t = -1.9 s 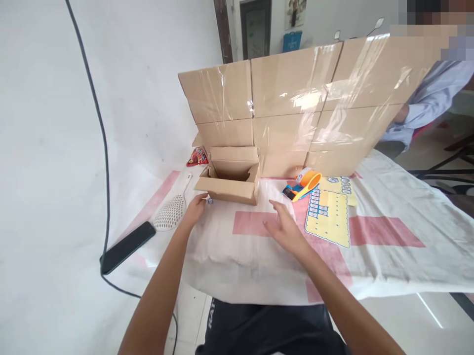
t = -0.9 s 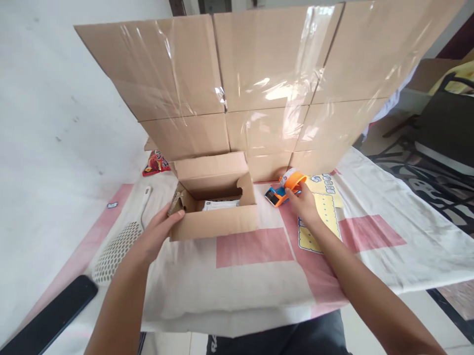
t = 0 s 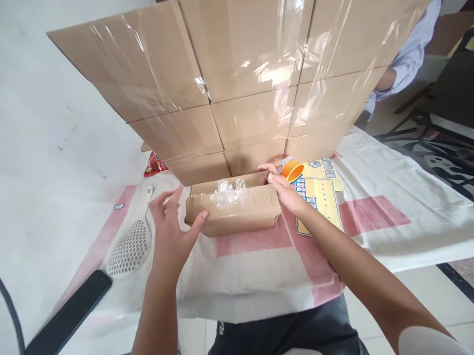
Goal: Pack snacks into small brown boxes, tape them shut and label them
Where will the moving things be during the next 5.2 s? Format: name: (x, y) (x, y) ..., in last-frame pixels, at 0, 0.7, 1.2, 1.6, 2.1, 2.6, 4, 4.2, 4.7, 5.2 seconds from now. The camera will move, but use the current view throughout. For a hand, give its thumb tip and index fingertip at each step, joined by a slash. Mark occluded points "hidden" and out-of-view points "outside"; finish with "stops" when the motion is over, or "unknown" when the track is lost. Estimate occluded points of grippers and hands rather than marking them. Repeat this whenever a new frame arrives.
orange and blue tape dispenser: (291, 173) (326, 182) (333, 192) (328, 175) (303, 201) stops
roll of clear tape: (286, 165) (319, 168) (326, 173) (324, 162) (289, 170) stops
yellow sheet of blue labels: (318, 205) (318, 205) (318, 205) (318, 205) (318, 205) (318, 205) (302, 286) (306, 299) (286, 304) (309, 255)
small blue and white label: hidden hidden hidden hidden hidden hidden hidden hidden (284, 258) (258, 231)
left hand: (206, 214)/(192, 190) (302, 236)/(295, 212) (323, 229)/(320, 236) (303, 230)/(301, 240) (282, 235)/(282, 234) (226, 226)/(216, 212) (290, 248)/(285, 235) (295, 260)/(287, 231) (289, 259)/(295, 241) (257, 235)/(261, 222)
right hand: (269, 171)/(259, 185) (336, 188)/(319, 190) (344, 179)/(339, 196) (330, 157)/(321, 167) (285, 234)/(284, 232) (235, 182)/(238, 188) (335, 259)/(326, 239) (308, 262)/(310, 272) (288, 259)/(288, 271) (322, 214)/(323, 223)

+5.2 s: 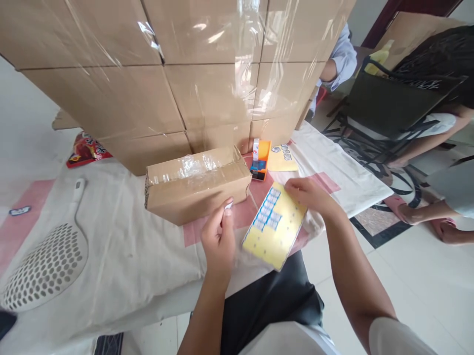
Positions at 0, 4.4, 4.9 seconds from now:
yellow sheet of blue labels: (275, 225) (288, 184) (288, 184)
red snack bag: (87, 150) hidden (177, 190)
small blue and white label: (228, 207) (316, 130) (316, 130)

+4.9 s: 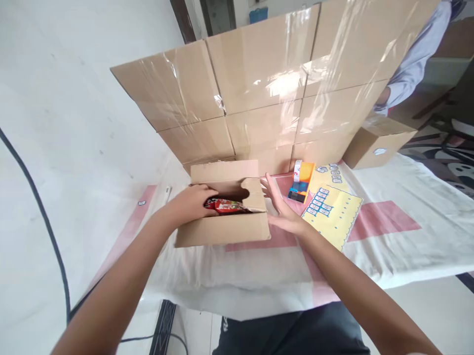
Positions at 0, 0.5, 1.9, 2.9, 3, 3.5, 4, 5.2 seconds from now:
small brown cardboard box: (222, 207) (212, 217) (218, 199) stops
orange and blue tape dispenser: (301, 181) (301, 181) (289, 193) (312, 182) (296, 190) (291, 194) stops
roll of clear tape: (298, 171) (298, 171) (273, 186) (306, 170) (288, 179) stops
yellow sheet of blue labels: (332, 214) (332, 214) (332, 214) (332, 214) (332, 214) (332, 214) (332, 214) (298, 266)
red snack bag: (224, 205) (210, 212) hidden hidden hidden hidden hidden hidden
left hand: (219, 210)/(221, 199) (200, 256)/(195, 229) (285, 213)/(279, 215) (289, 225)/(274, 225) (284, 223)/(267, 223) (257, 232)/(242, 228) (236, 209)/(233, 192) (279, 243)/(279, 217)
right hand: (258, 217)/(264, 175) (234, 195)/(224, 165) (288, 201)/(291, 207) (315, 170)/(315, 184) (298, 178)/(302, 189) (261, 214)/(262, 223) (223, 174)/(221, 167) (312, 249)/(312, 246)

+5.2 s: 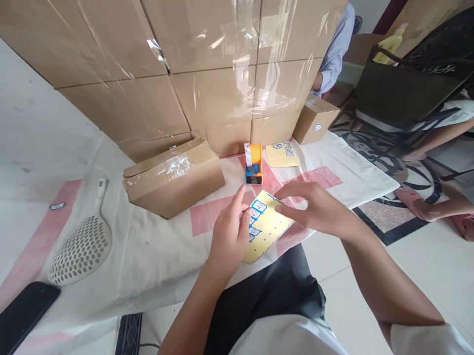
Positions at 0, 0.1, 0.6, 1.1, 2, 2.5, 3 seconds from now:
yellow sheet of blue labels: (265, 225) (261, 220) (258, 242) (258, 230) (263, 232) (263, 233) (286, 194)
small blue and white label: hidden hidden hidden hidden hidden (261, 209) (223, 199)
left hand: (247, 209)/(245, 186) (247, 214)/(245, 188) (252, 229)/(262, 204) (252, 221)/(255, 227) (265, 219)/(265, 212) (257, 217)/(265, 210) (216, 203)/(221, 196)
right hand: (275, 207)/(275, 205) (269, 205)/(276, 218) (262, 226)/(270, 240) (261, 224)/(269, 237) (269, 217)/(273, 231) (263, 216)/(267, 228) (300, 174)/(301, 176)

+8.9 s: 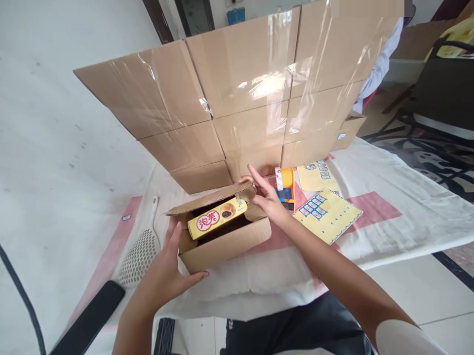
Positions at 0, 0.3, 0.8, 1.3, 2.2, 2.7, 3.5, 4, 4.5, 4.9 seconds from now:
orange and blue tape dispenser: (285, 187) (285, 187) (320, 216) (354, 213) (301, 202) stops
roll of clear tape: (278, 178) (278, 178) (305, 205) (319, 279) (287, 256) (306, 227) (337, 226) (330, 215) (333, 218) (346, 225)
left hand: (202, 265)/(175, 219) (189, 221)/(175, 206) (304, 253)/(293, 238) (346, 302)/(340, 310) (283, 255)/(273, 267) (284, 270)/(279, 280) (321, 294)/(311, 312) (302, 278)/(298, 276) (287, 265)/(292, 268) (283, 261)/(278, 259)
right hand: (250, 196)/(244, 166) (271, 186)/(256, 184) (329, 220)/(325, 231) (390, 199)/(361, 211) (308, 229)/(305, 228) (307, 211)/(312, 218) (365, 206)/(333, 209) (351, 196)/(331, 202) (358, 201)/(336, 205) (373, 207)/(347, 208)

